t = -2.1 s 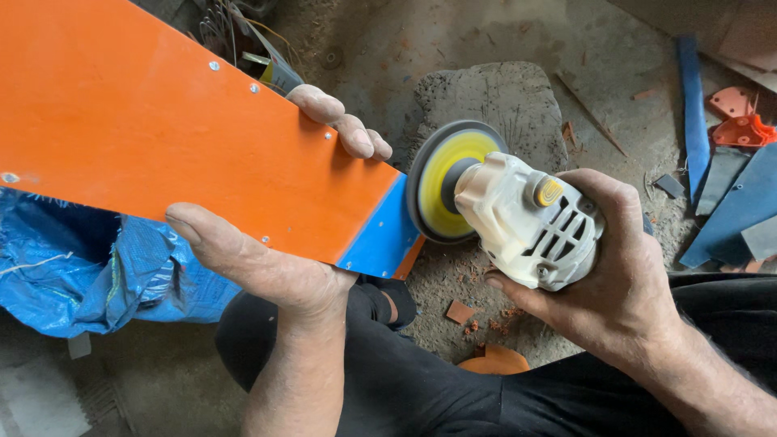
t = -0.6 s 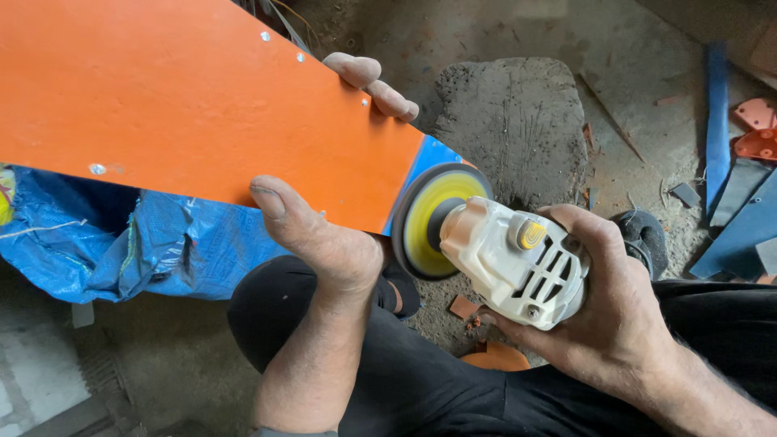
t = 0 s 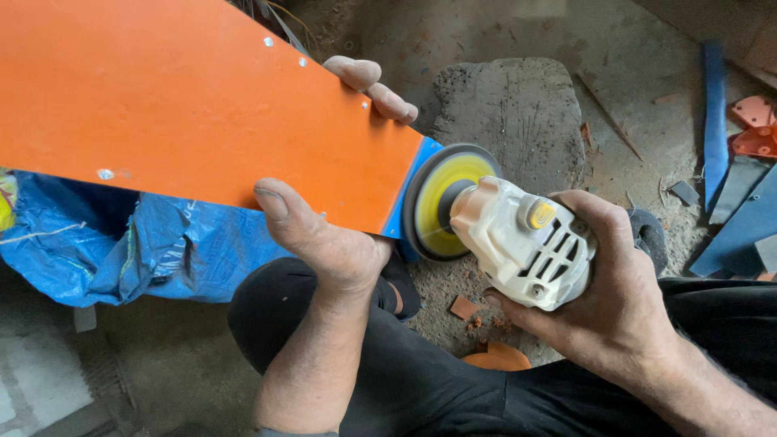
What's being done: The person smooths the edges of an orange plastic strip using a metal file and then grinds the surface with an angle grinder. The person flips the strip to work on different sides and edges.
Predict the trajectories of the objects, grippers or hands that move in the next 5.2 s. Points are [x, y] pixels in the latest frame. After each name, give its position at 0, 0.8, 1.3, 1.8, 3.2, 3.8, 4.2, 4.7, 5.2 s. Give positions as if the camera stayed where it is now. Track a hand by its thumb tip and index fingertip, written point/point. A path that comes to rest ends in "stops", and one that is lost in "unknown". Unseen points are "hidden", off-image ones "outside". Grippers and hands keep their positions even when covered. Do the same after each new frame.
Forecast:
orange plastic strip with blue band: [194, 112] [180, 133] [181, 134] [181, 137] hidden hidden hidden hidden hidden
white angle grinder with yellow disc: [510, 233] [494, 246] [490, 246] [488, 249] [502, 245] [495, 245] [500, 244] [518, 224] [537, 211]
left hand: [254, 196]/[339, 98] [148, 193]/[236, 98] [164, 200]/[242, 96] [167, 200]/[238, 95] unknown
right hand: [501, 308]/[560, 202] [494, 316]/[542, 212] [489, 312]/[538, 207] [487, 313]/[533, 207] [499, 313]/[553, 208] [491, 315]/[544, 208] [492, 311]/[553, 206] [507, 290]/[578, 191] [521, 274]/[598, 180]

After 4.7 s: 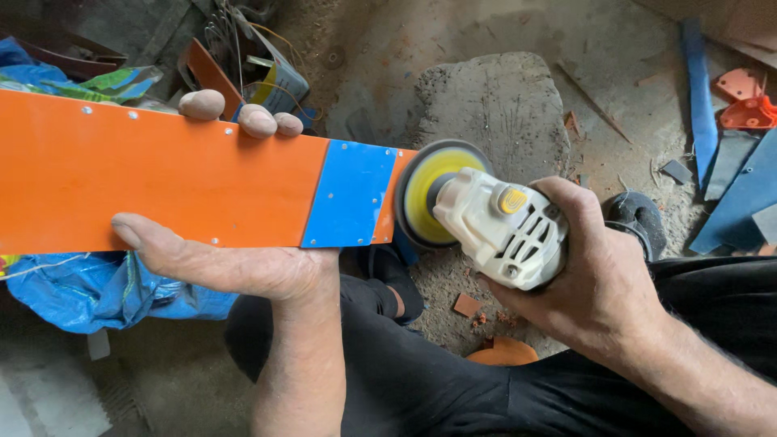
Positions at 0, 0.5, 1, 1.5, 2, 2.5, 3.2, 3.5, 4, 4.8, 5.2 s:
orange plastic strip with blue band: hidden hidden hidden hidden hidden hidden [155, 144] [150, 135] [177, 101] [235, 104] [241, 101]
white angle grinder with yellow disc: [490, 221] [507, 207] [535, 185] [520, 187] [532, 184] [532, 187] [520, 206] [510, 206] [526, 198] stops
right hand: [487, 286]/[543, 184] [499, 270]/[561, 171] [515, 253]/[590, 152] [509, 255]/[578, 159] [517, 252]/[590, 158] [519, 256]/[586, 164] [512, 272]/[581, 169] [508, 273]/[573, 169] [502, 273]/[578, 163] [501, 265]/[580, 157] [503, 268]/[584, 158]

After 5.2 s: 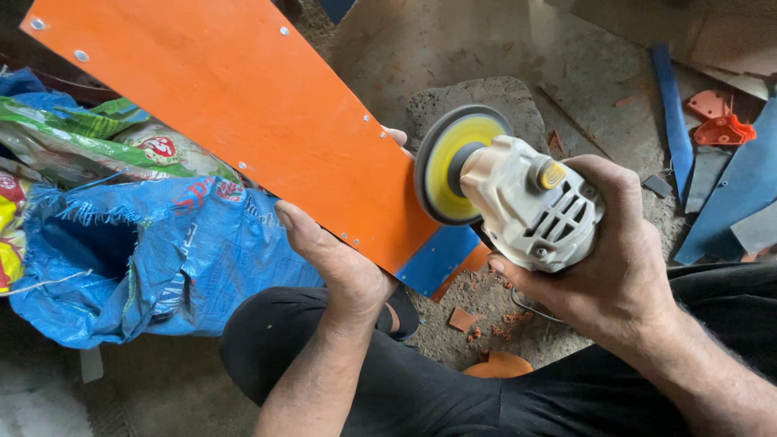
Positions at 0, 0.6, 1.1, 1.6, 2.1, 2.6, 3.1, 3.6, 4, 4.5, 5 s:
orange plastic strip with blue band: [261, 112] [298, 109] [320, 108] [333, 106] [334, 126] [341, 127] [358, 127] [363, 133] [371, 135] [403, 151] [427, 164]
white angle grinder with yellow disc: [520, 197] [492, 237] [481, 242] [482, 245] [547, 186] [540, 183] [545, 182] [565, 171] [549, 180] [577, 159] [558, 192]
left hand: [271, 203]/[353, 142] [290, 200]/[360, 139] [299, 197]/[370, 136] [311, 195]/[383, 140] [304, 190]/[360, 142] [315, 197]/[364, 146] [326, 196]/[377, 150] [330, 197]/[371, 151] [339, 197]/[384, 157] [356, 201]/[413, 176] [379, 198]/[441, 185]
right hand: [499, 267]/[569, 163] [485, 293]/[540, 191] [481, 299]/[533, 198] [479, 293]/[536, 194] [512, 254]/[601, 155] [506, 256]/[589, 155] [506, 254]/[601, 155] [519, 242]/[618, 145] [511, 246]/[605, 149] [523, 235]/[640, 134] [515, 248]/[640, 153]

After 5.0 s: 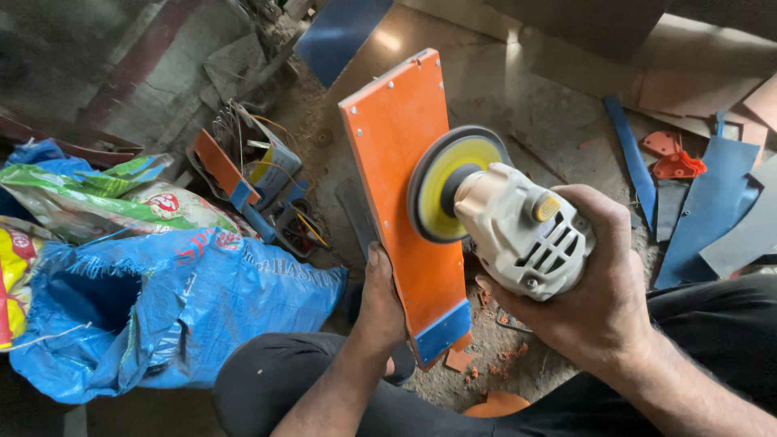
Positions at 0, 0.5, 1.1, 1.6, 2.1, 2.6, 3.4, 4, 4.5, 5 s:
orange plastic strip with blue band: [408, 209] [437, 253] [442, 246] [443, 249] [424, 236] [423, 243] [410, 249] [392, 227] [389, 263] [385, 243]
white angle grinder with yellow disc: [512, 222] [517, 217] [544, 193] [555, 197] [579, 173] [555, 180] [559, 164] [581, 160] [571, 151] [556, 155]
left hand: [367, 242]/[424, 226] [394, 251]/[458, 242] [400, 258]/[465, 242] [408, 262]/[463, 246] [381, 248]/[447, 242] [375, 252]/[443, 238] [374, 252]/[438, 224] [385, 205]/[374, 187] [347, 201]/[393, 178] [392, 226]/[395, 174]
right hand: [487, 275]/[568, 184] [485, 281]/[570, 182] [501, 259]/[598, 173] [510, 260]/[614, 171] [531, 242]/[628, 157] [522, 237]/[616, 153] [518, 226]/[604, 142] [537, 219]/[610, 144] [538, 207]/[593, 139] [527, 218]/[579, 145]

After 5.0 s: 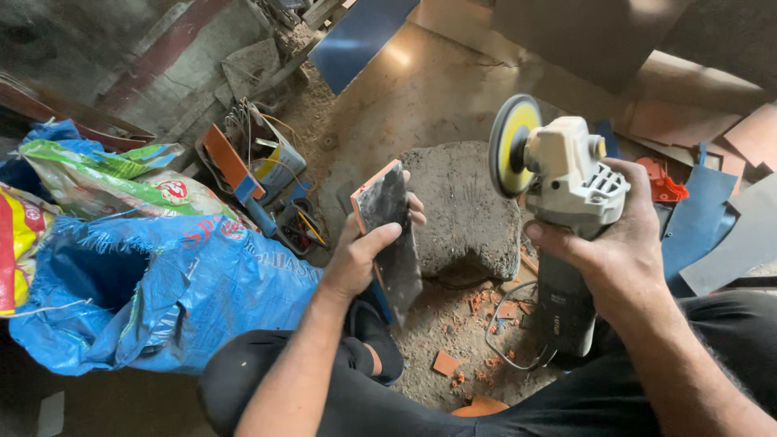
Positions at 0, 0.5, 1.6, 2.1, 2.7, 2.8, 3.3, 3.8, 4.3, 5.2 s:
orange plastic strip with blue band: [391, 243] [379, 215] [382, 226] [382, 228] [383, 230] [384, 229] [383, 230] stops
white angle grinder with yellow disc: [565, 176] [513, 225] [485, 254] [485, 253] [483, 253] [487, 239] [482, 253] [485, 246] [488, 241] [486, 240]
left hand: [401, 226]/[407, 178] [389, 223]/[413, 182] [394, 225]/[417, 193] [390, 227]/[415, 196] [390, 231]/[415, 199] [390, 232]/[415, 200] [389, 233]/[415, 200] [390, 235]/[416, 198] [395, 234]/[414, 202] [398, 238]/[417, 206]
right hand: [532, 232]/[586, 169] [497, 284]/[538, 200] [483, 309]/[513, 218] [483, 307]/[513, 218] [482, 307]/[512, 216] [482, 303]/[513, 214] [480, 307]/[508, 216] [486, 300]/[513, 210] [490, 299]/[519, 212] [483, 304]/[510, 215]

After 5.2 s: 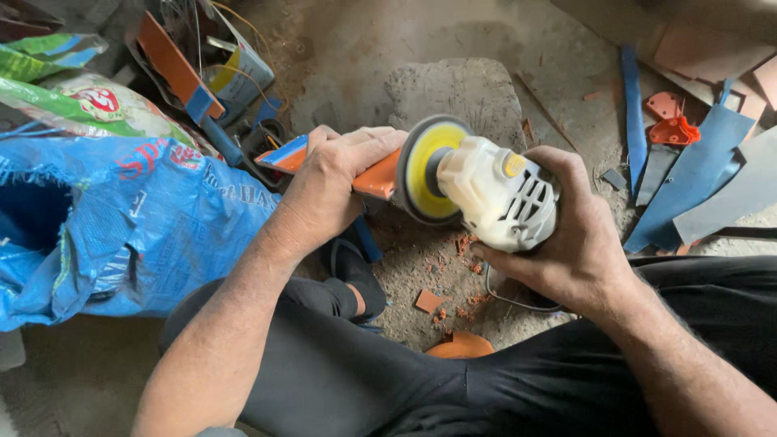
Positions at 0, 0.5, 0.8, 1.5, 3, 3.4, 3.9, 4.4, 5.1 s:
orange plastic strip with blue band: [368, 177] [365, 172] [367, 173] [271, 132] [311, 155] [304, 153] [307, 148] [312, 155] [319, 147]
white angle grinder with yellow disc: [489, 189] [486, 193] [489, 188] [565, 141] [504, 186] [503, 175] [507, 183] [499, 201] [508, 182]
left hand: [384, 180]/[412, 142] [379, 182]/[412, 141] [383, 183]/[410, 141] [360, 142]/[374, 88] [350, 159]/[378, 102] [348, 156]/[378, 100] [353, 156]/[382, 100] [356, 158]/[382, 100] [359, 168]/[391, 105]
right hand: [477, 262]/[521, 162] [476, 263]/[523, 163] [478, 262]/[522, 160] [519, 201]/[590, 124] [486, 254]/[531, 150] [487, 250]/[529, 149] [488, 251]/[532, 149] [485, 259]/[531, 154] [490, 249]/[545, 146]

